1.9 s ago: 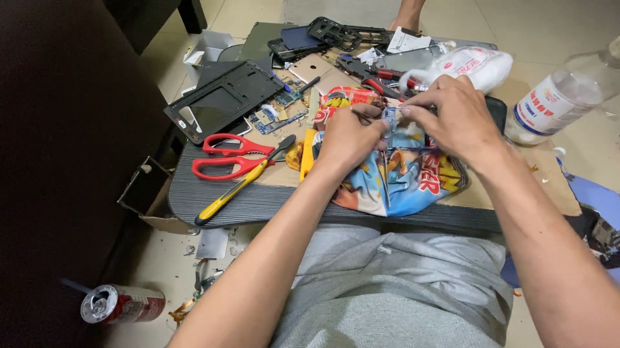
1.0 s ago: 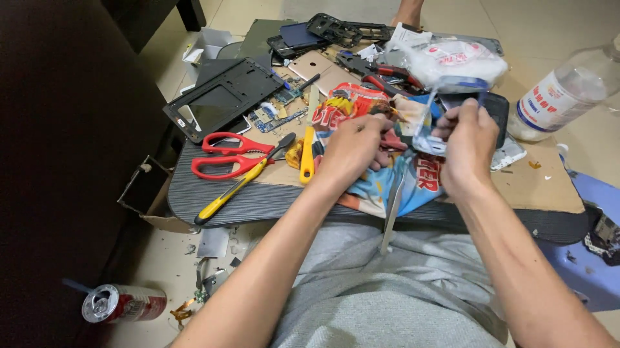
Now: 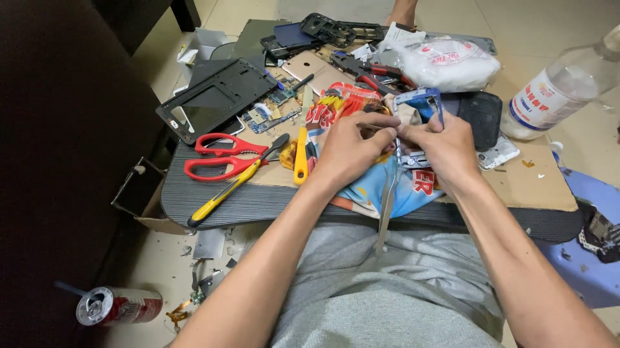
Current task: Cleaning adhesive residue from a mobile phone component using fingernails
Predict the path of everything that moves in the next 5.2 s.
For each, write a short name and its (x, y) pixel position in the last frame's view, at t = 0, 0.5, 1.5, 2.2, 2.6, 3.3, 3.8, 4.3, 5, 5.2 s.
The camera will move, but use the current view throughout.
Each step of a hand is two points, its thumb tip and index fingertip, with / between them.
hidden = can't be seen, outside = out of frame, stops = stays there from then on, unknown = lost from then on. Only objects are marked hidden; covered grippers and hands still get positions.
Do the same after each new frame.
blue and silver phone frame: (418, 126) (419, 125) (417, 126) (407, 146) (407, 146) (407, 146) (409, 133) (424, 120) (424, 108) (415, 119)
flat metal tweezers: (373, 126) (377, 130) (375, 117) (373, 118) (374, 117) (382, 115) (365, 109) (374, 116) (373, 89) (370, 87)
long silver tweezers: (386, 217) (386, 217) (386, 217) (386, 217) (396, 171) (412, 100) (433, 120) (434, 121) (435, 123) (437, 110)
colorful printed cloth: (376, 159) (376, 159) (376, 159) (376, 159) (376, 159) (376, 159) (376, 159) (383, 163) (384, 149) (382, 156)
left hand: (391, 138)/(400, 123) (387, 144)/(392, 140) (391, 135)/(392, 130) (385, 133)/(381, 132) (386, 133)/(382, 131) (414, 127)/(398, 151) (390, 114)/(382, 139) (391, 134)/(376, 145) (381, 94)/(391, 120) (385, 92)/(389, 118)
right hand: (398, 127)/(416, 135) (406, 125)/(440, 133) (397, 117)/(424, 114) (401, 254)/(396, 252) (398, 259)/(394, 244) (408, 84)/(394, 98) (418, 116)/(421, 116) (392, 139)/(389, 124) (399, 136)/(420, 149) (399, 146)/(436, 135)

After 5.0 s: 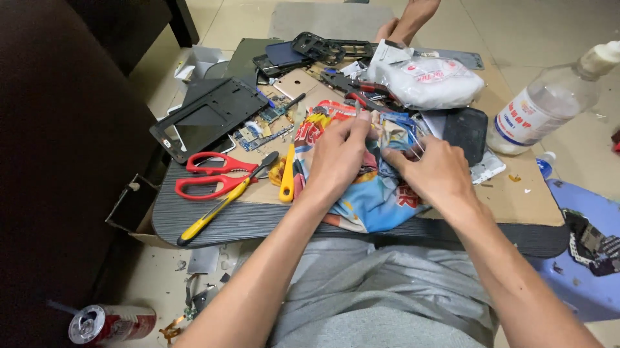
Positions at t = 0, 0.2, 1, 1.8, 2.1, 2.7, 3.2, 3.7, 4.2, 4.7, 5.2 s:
blue and silver phone frame: (400, 135) (394, 144) (397, 158) (389, 164) (387, 164) (390, 166) (390, 164) (392, 162) (391, 163) (392, 164) (385, 160)
flat metal tweezers: (357, 110) (354, 109) (363, 152) (362, 159) (363, 160) (368, 163) (367, 159) (366, 155) (361, 148) (340, 132) (368, 148)
long silver tweezers: (417, 145) (419, 131) (416, 146) (408, 147) (408, 147) (408, 148) (408, 145) (409, 145) (409, 146) (418, 137) (384, 144)
colorful printed cloth: (370, 169) (368, 176) (364, 179) (358, 180) (359, 180) (360, 181) stops
left hand: (365, 115)/(377, 139) (368, 114)/(374, 138) (378, 169)/(378, 163) (370, 175)/(374, 171) (373, 177)/(377, 171) (378, 181)/(382, 174) (376, 176)/(379, 172) (376, 173)/(378, 170) (373, 166)/(369, 164) (355, 139)/(331, 130) (377, 168)/(373, 175)
right hand: (386, 154)/(408, 166) (387, 163)/(424, 152) (417, 148)/(427, 151) (414, 151)/(416, 157) (414, 152)/(417, 158) (413, 155)/(417, 155) (412, 153)/(418, 154) (414, 152)/(418, 152) (413, 154)/(418, 150) (419, 142)/(422, 141) (383, 149)/(377, 135)

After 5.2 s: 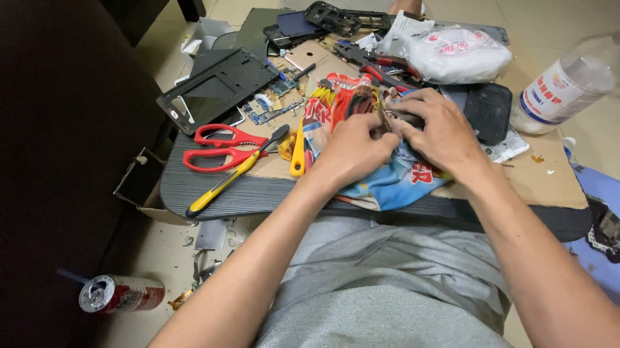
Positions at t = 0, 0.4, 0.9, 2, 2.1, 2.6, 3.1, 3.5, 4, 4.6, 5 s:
blue and silver phone frame: (407, 126) (407, 127) (407, 126) (408, 125) (406, 124) (407, 125) (414, 140) (414, 140) (406, 129) (424, 125) (408, 112)
flat metal tweezers: (384, 120) (376, 122) (377, 121) (377, 123) (374, 121) (380, 123) (362, 118) (346, 114) (347, 121) (362, 125) (350, 122)
long silver tweezers: (402, 115) (400, 115) (398, 111) (401, 113) (400, 112) (400, 114) (417, 85) hidden hidden hidden hidden
left hand: (393, 140)/(388, 149) (392, 134)/(387, 144) (386, 136)/(386, 142) (386, 139)/(382, 144) (385, 136)/(387, 140) (388, 138)/(382, 143) (366, 84)/(336, 74) (393, 131)/(386, 121) (370, 131)/(371, 138) (370, 131)/(367, 133) (381, 138)/(379, 141)
right hand: (399, 123)/(393, 108) (391, 119)/(390, 109) (392, 118)/(393, 113) (394, 117)/(395, 115) (394, 117)/(396, 113) (394, 119)/(393, 114) (419, 106)/(406, 91) (407, 97)/(393, 101) (388, 129)/(421, 88) (446, 78)/(430, 101) (448, 54)/(409, 66)

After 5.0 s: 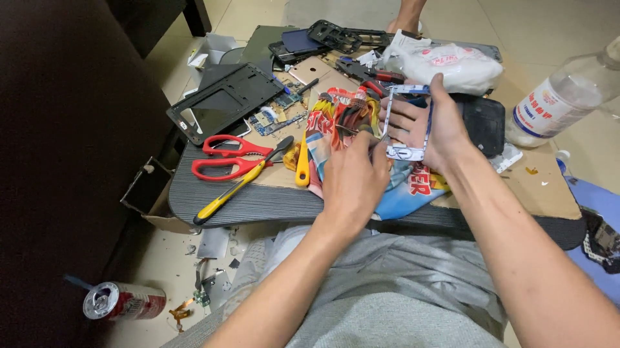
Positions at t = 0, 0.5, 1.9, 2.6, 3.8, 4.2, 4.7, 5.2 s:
left hand: (382, 147)/(380, 149) (374, 165)/(368, 166) (371, 168)/(375, 161) (370, 171)/(374, 161) (375, 150)/(371, 150) (376, 163)/(374, 159) (375, 164)/(375, 163) (376, 165)/(374, 165)
right hand: (444, 70)/(408, 80) (450, 72)/(402, 76) (432, 77)/(388, 87) (427, 75)/(385, 89) (431, 77)/(389, 91) (435, 77)/(392, 91) (437, 75)/(393, 90) (439, 75)/(395, 87)

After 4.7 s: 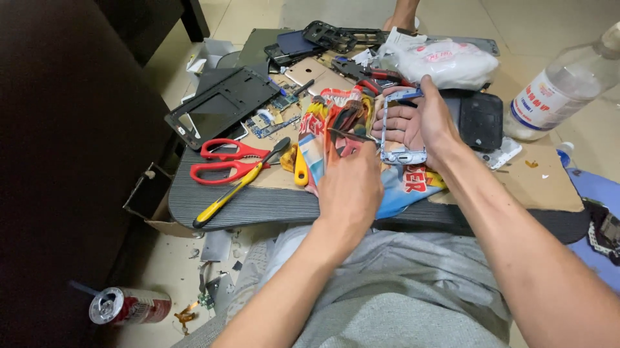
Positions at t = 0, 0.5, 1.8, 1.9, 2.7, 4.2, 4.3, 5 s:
flat metal tweezers: (351, 135) (349, 135) (365, 139) (355, 138) hidden (347, 133) (350, 133) (357, 133)
left hand: (370, 165)/(371, 163) (371, 165)/(369, 165) (340, 128)/(377, 105) (353, 141)/(370, 106) (374, 140)/(360, 123) (377, 132)/(370, 136) (378, 132)/(371, 136) (380, 128)/(370, 135)
right hand: (430, 73)/(387, 90) (431, 73)/(388, 87) (419, 75)/(389, 114) (422, 75)/(387, 104) (431, 71)/(396, 104) (421, 80)/(418, 108) stops

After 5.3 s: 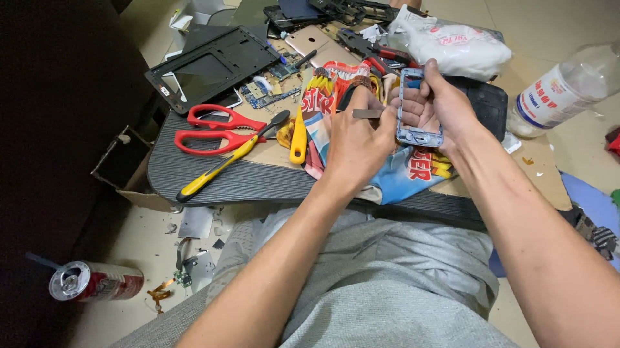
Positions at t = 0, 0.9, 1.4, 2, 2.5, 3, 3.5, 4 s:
blue and silver phone frame: (420, 106) (420, 107) (420, 106) (418, 107) (415, 108) (407, 111) stops
flat metal tweezers: (368, 113) (368, 115) (375, 120) (373, 120) (377, 125) (358, 111) stops
left hand: (390, 109)/(380, 116) (392, 108)/(379, 116) (393, 116)/(381, 117) (390, 113)/(386, 116) (390, 117)/(385, 118) (382, 114)/(375, 116) (378, 115)/(374, 120) (382, 119)/(377, 120)
right hand: (435, 61)/(429, 92) (434, 62)/(427, 91) (432, 60)/(429, 91) (431, 60)/(425, 89) (427, 62)/(422, 91) (415, 63)/(411, 93) stops

